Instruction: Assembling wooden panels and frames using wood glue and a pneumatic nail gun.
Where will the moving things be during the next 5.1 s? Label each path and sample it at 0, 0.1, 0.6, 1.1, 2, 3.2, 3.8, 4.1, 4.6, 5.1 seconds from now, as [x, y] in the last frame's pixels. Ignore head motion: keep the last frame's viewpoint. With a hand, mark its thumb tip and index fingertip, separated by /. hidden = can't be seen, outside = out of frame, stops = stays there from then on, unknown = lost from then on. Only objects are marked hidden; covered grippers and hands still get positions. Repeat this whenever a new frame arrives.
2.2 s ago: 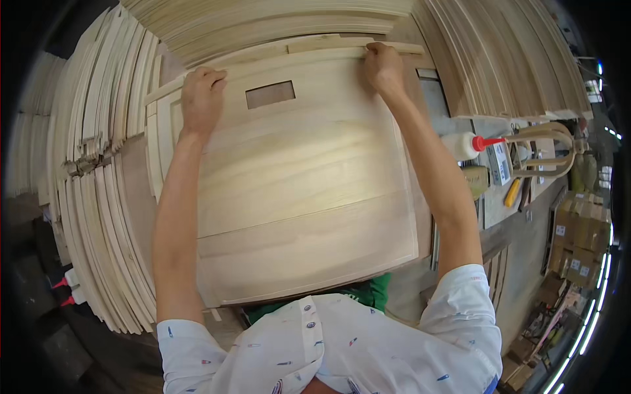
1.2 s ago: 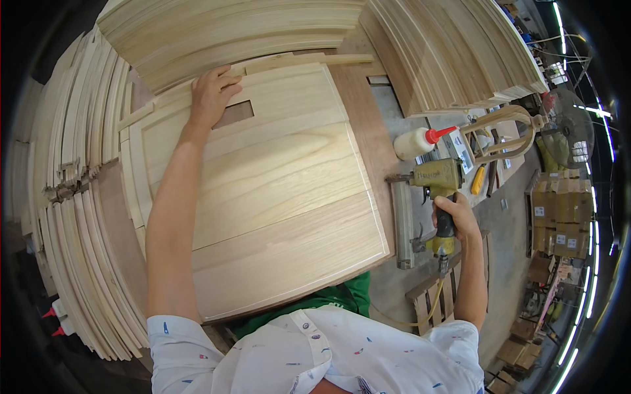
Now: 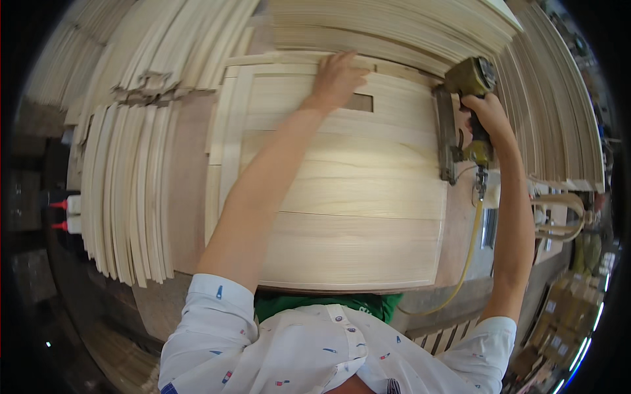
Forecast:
olive-green pneumatic nail gun: [468, 103] [465, 98] [448, 92] [305, 52] [403, 71] [406, 68] [433, 83] [436, 83] [433, 84] [515, 224]
narrow pale wooden strip: hidden hidden hidden hidden hidden [156, 175] [156, 173] [152, 187] [163, 208] [322, 280]
left hand: [360, 82]/[363, 70] [329, 87]/[327, 67] [276, 96]/[262, 74] [279, 95]/[265, 74] [271, 95]/[259, 74] [167, 200]/[154, 191] [164, 192]/[156, 187] [151, 191]/[145, 188] [175, 214]/[161, 194] [333, 285]/[337, 275]
right hand: [464, 99]/[466, 110] [461, 97]/[463, 107] [442, 86]/[445, 95] [287, 50]/[297, 53] [392, 67]/[399, 73] [403, 61]/[412, 69] [428, 77]/[435, 85] [429, 77]/[438, 86] [427, 77]/[436, 87] [527, 217]/[523, 224]

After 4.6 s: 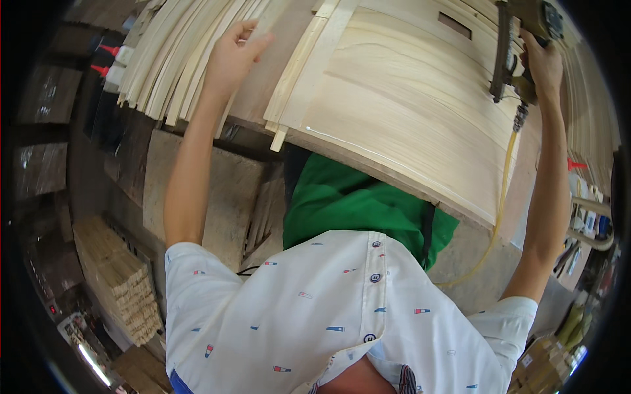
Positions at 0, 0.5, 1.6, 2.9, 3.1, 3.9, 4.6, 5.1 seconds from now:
olive-green pneumatic nail gun: [524, 41] [577, 179] [542, 235] [541, 239] [541, 245] [519, 252] [507, 236] [422, 154]
narrow pale wooden strip: [253, 35] [401, 164] [394, 166] [415, 180] [412, 178] [403, 170] [407, 173] [407, 173]
left hand: [268, 39]/[256, 27] [410, 175]/[422, 158] [401, 178]/[413, 163] [465, 208]/[479, 204] [466, 209]/[479, 205] [465, 207]/[478, 203] [313, 137]/[325, 114] [305, 131]/[315, 114]
right hand: [521, 30]/[525, 45] [588, 174]/[583, 186] [548, 235]/[543, 246] [541, 230]/[539, 234] [537, 243]/[534, 248] [512, 259]/[513, 267] [511, 246]/[514, 244] [422, 179]/[434, 172]

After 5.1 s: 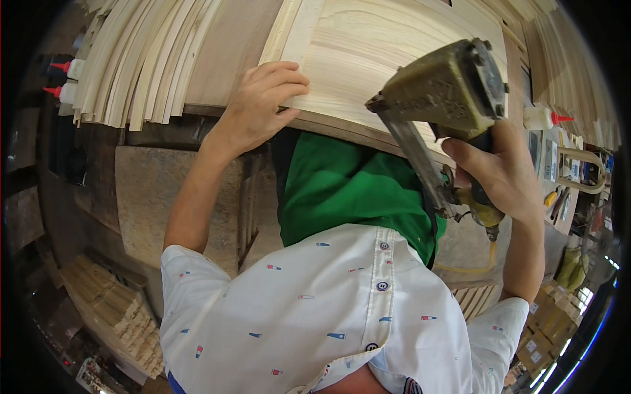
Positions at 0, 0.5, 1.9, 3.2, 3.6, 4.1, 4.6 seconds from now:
olive-green pneumatic nail gun: [449, 118] [384, 98] [542, 189] [536, 173] stops
left hand: [294, 110]/[304, 90] [300, 108]/[306, 93] [264, 110]/[282, 89] [267, 83]/[270, 61] [259, 74]/[251, 54] [256, 73]/[256, 52] [226, 63]/[227, 67]
right hand: [449, 145]/[454, 137] [382, 120]/[388, 106] [546, 188]/[543, 194] [535, 169]/[530, 168] [509, 143]/[501, 144] stops

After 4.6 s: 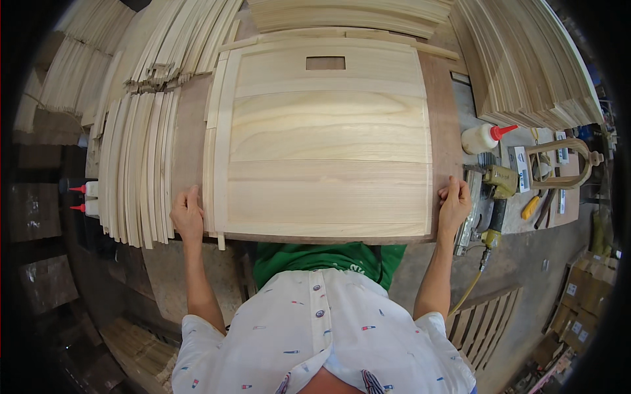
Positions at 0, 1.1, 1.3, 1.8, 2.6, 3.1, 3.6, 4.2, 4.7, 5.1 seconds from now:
wide pale wooden strip: hidden [176, 35] [170, 33] [202, 66] [428, 140] [444, 140] [434, 136] [432, 137] [427, 153] [425, 137]
left hand: [192, 195]/[194, 194] [185, 69]/[179, 66] [169, 68]/[167, 71] [230, 158]/[233, 150] [381, 242]/[386, 231] [361, 223]/[366, 217] [355, 222]/[359, 216] [355, 225]/[359, 219] [383, 172]/[387, 168] [416, 137]/[419, 125]
right hand: [454, 178]/[447, 183] [458, 176]/[451, 182] [457, 173]/[450, 179] [417, 146]/[410, 138] [442, 192]/[412, 177] [438, 199]/[442, 182] [430, 192]/[448, 172] [428, 191]/[446, 170] [420, 184]/[438, 166] [420, 179]/[437, 163]

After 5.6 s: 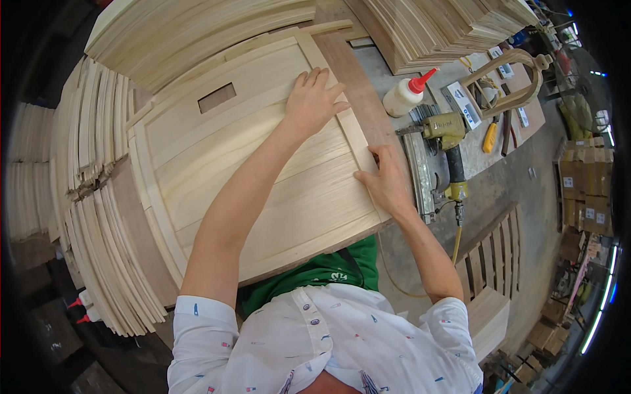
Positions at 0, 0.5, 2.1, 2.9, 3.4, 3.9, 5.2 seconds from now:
olive-green pneumatic nail gun: [444, 150] [439, 145] [330, 27] [415, 128] [442, 226] [437, 235] [427, 229]
left hand: [346, 105]/[341, 85] [342, 102]/[341, 87] [341, 97]/[340, 90] [340, 108]/[343, 101] [377, 220]/[379, 201] [375, 214]/[377, 202] [376, 220]/[378, 202]
right hand: [359, 174]/[372, 150] [432, 161]/[448, 150] [322, 24]/[333, 30] [417, 132]/[425, 137] [439, 231]/[446, 231] [434, 238]/[440, 235] [426, 244]/[435, 241]

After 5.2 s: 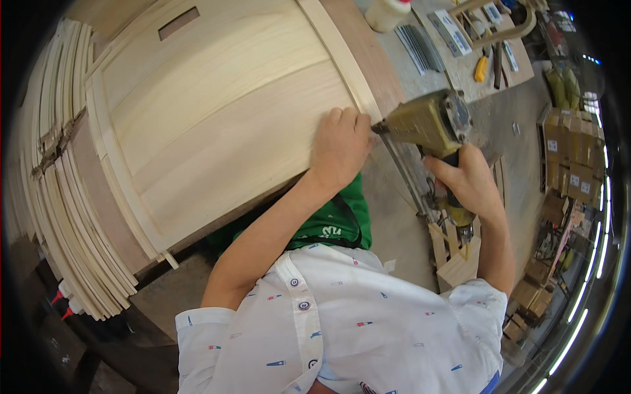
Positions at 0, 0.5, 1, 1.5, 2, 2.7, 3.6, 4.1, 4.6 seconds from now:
olive-green pneumatic nail gun: [432, 143] [403, 28] outside outside outside outside outside [390, 41] [411, 82]
left hand: [365, 143]/[368, 121] [338, 165]/[319, 116] [360, 134]/[347, 85] [358, 127]/[348, 84] [353, 120]/[347, 82] [298, 96]/[277, 71] stops
right hand: [431, 163]/[439, 162] [403, 33]/[409, 41] outside outside outside outside/[372, 3] [362, 2]/[370, 9] [388, 46]/[395, 53] [412, 93]/[421, 99]

